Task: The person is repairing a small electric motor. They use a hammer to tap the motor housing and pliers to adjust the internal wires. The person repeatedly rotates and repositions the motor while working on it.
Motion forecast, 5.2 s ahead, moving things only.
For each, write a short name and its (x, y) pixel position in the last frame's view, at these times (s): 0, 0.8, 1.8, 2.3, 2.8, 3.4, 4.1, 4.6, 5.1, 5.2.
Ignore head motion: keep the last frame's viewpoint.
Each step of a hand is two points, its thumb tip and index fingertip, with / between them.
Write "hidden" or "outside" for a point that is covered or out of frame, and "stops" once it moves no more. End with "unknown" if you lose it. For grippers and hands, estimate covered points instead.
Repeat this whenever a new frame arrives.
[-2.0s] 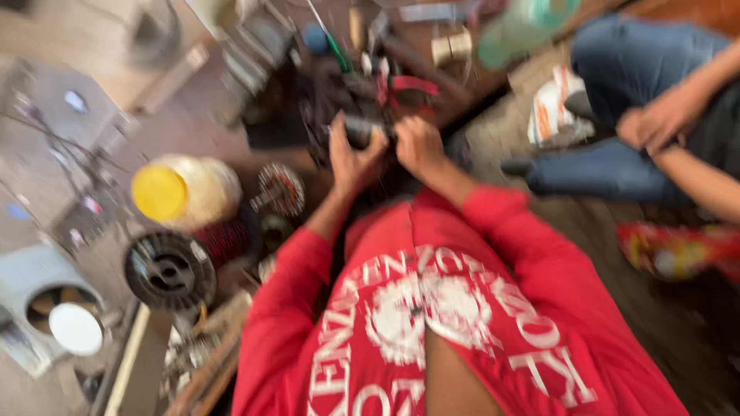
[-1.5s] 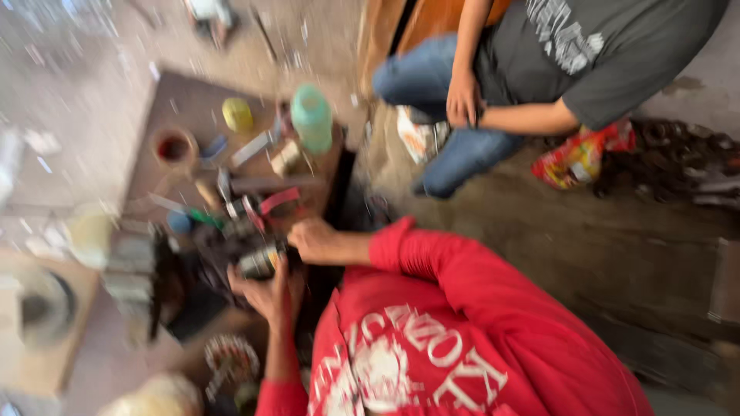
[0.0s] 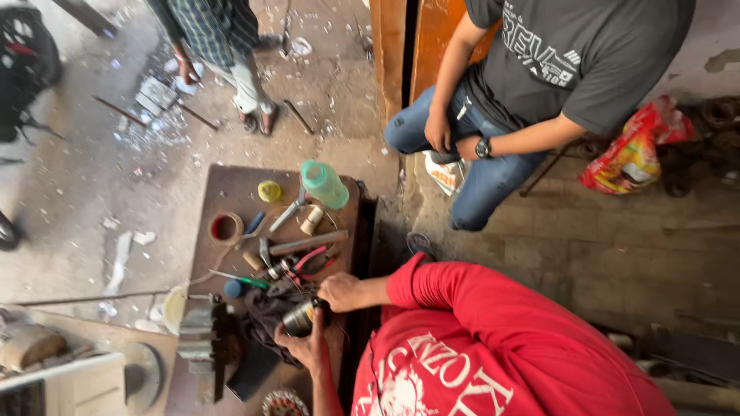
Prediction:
right hand: (317, 305)/(315, 299) (314, 301)/(313, 297) (298, 299)/(308, 305) (302, 311)/(310, 311) (307, 305)/(314, 303) (307, 301)/(320, 309) stops

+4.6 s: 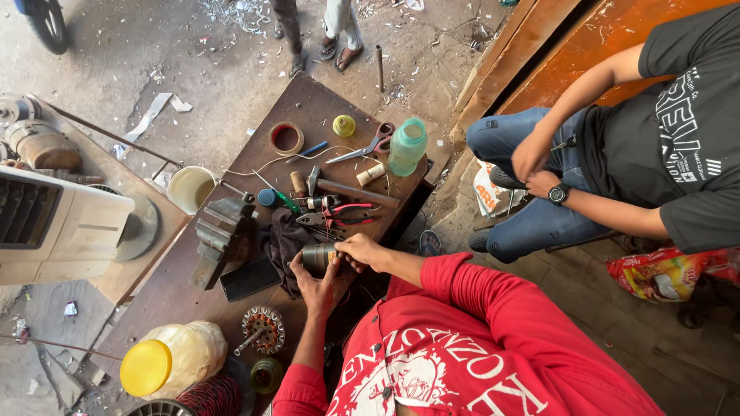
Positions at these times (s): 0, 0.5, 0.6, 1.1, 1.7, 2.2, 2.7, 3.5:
small cylindrical metal electric motor: (319, 257) (321, 258) (320, 258) (321, 258) (321, 256) (327, 257) (327, 255) (288, 287)
left hand: (337, 254)/(302, 246) (340, 256)/(307, 248) (340, 256)/(306, 249) (340, 256)/(306, 248) (344, 255)/(300, 243) (348, 258)/(305, 248) (348, 256)/(299, 245) (247, 309)/(282, 261)
right hand: (329, 243)/(336, 255) (329, 245)/(335, 257) (331, 242)/(339, 257) (331, 243)/(338, 256) (329, 251)/(337, 248) (336, 226)/(342, 227) (342, 236)/(346, 230) (413, 150)/(408, 147)

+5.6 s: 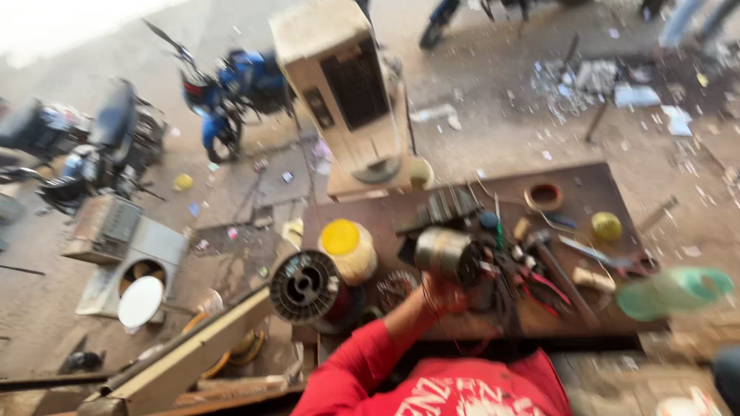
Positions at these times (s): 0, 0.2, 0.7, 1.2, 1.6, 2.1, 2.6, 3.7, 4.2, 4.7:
small cylindrical metal electric motor: (446, 254) (451, 251) (458, 256) (444, 261) (462, 272) (471, 293) (524, 358) outside outside (564, 401)
long thin metal bolt: hidden (570, 302) (500, 295) (496, 303) (502, 314) (498, 333) (553, 407) outside outside outside
left hand: (438, 237)/(486, 242) (442, 244)/(495, 254) (457, 248)/(502, 256) (456, 258)/(493, 270) (467, 260)/(501, 273) (474, 281)/(505, 303) (507, 319)/(554, 353) (562, 399)/outside (556, 388)/outside (526, 381)/(579, 397)
right hand: (714, 328)/(710, 323) (614, 336)/(610, 330) (530, 316)/(531, 308) (522, 329)/(520, 321) (523, 334)/(519, 328) (513, 348)/(512, 342) outside/(548, 406) outside outside outside

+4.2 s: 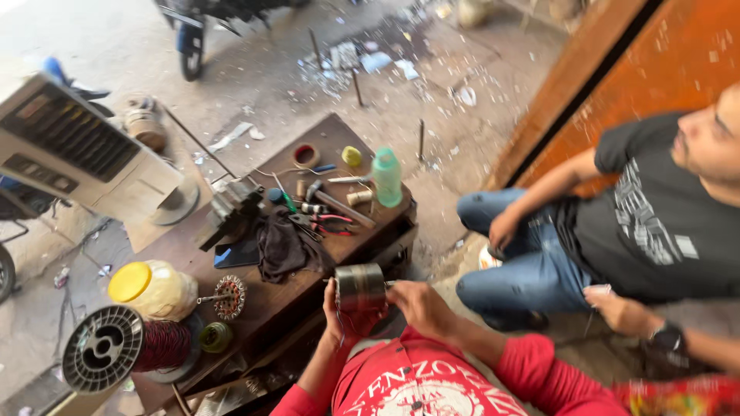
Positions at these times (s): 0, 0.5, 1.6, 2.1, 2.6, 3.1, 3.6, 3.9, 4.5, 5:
small cylindrical metal electric motor: (360, 287) (339, 282) (271, 245) (244, 280) (230, 254) (247, 252) (267, 253) (279, 250) stops
hammer with wooden handle: (339, 205) (339, 205) (339, 205) (339, 205) (351, 199) (308, 228) (338, 193) (344, 201) stops
long thin metal bolt: (391, 283) (368, 276) hidden (254, 304) (267, 286) (279, 270) (289, 257) (299, 253) hidden hidden
left hand: (327, 278)/(372, 276) (305, 286)/(347, 274) (265, 282)/(257, 235) (249, 308)/(236, 262) (229, 278)/(218, 254) (246, 276)/(240, 254) (283, 264)/(249, 246) (296, 259)/(259, 240) (293, 258)/(264, 229) (295, 252)/(264, 228)
right hand: (390, 293)/(395, 299) (364, 285)/(368, 284) (265, 271)/(288, 218) (296, 226)/(296, 211) (313, 196)/(319, 195) (272, 231)/(262, 214) (328, 196)/(325, 178) (309, 222)/(306, 217) (294, 216)/(295, 219) (306, 217)/(308, 208)

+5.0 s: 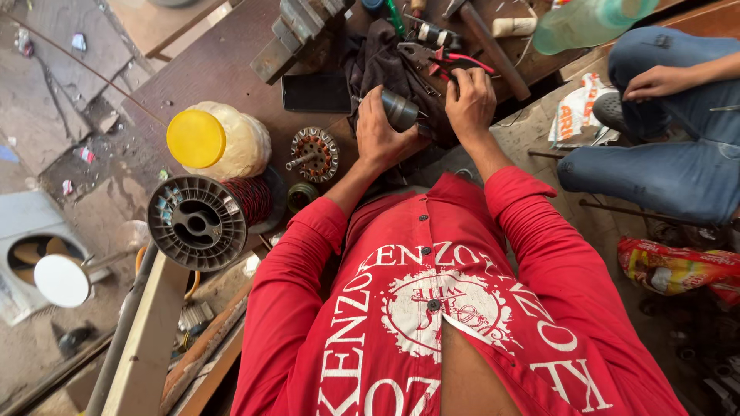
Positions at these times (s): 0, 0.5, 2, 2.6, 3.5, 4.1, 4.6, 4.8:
left hand: (421, 123)/(379, 80) (416, 122)/(378, 80) (416, 111)/(381, 73) (414, 124)/(381, 87) (412, 115)/(383, 75) (421, 110)/(374, 63) (420, 110)/(368, 62) (418, 112)/(366, 65)
right hand: (443, 73)/(450, 59) (437, 78)/(439, 75) (430, 92)/(425, 84) (431, 93)/(427, 109) (423, 74)/(412, 88) (630, 64)/(612, 59) (406, 92)/(402, 92) (406, 89)/(399, 99)

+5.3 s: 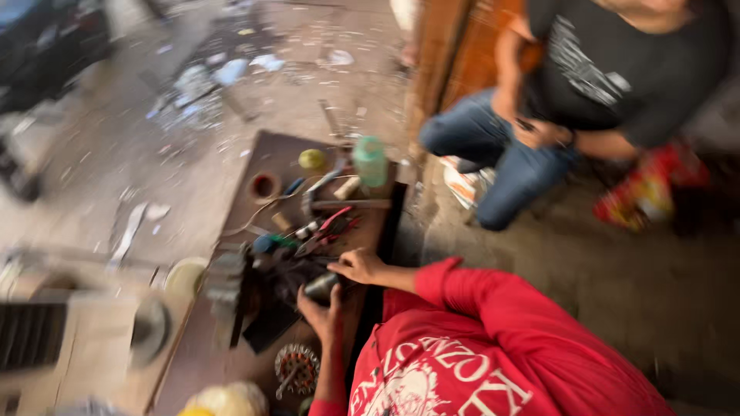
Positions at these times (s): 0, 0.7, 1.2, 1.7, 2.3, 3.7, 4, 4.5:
right hand: (319, 266)/(333, 265) (323, 275)/(344, 262) (325, 270)/(348, 260) (321, 269)/(342, 257) (317, 273)/(337, 260) (317, 265)/(327, 264) (315, 269)/(322, 276) (312, 274)/(323, 280)

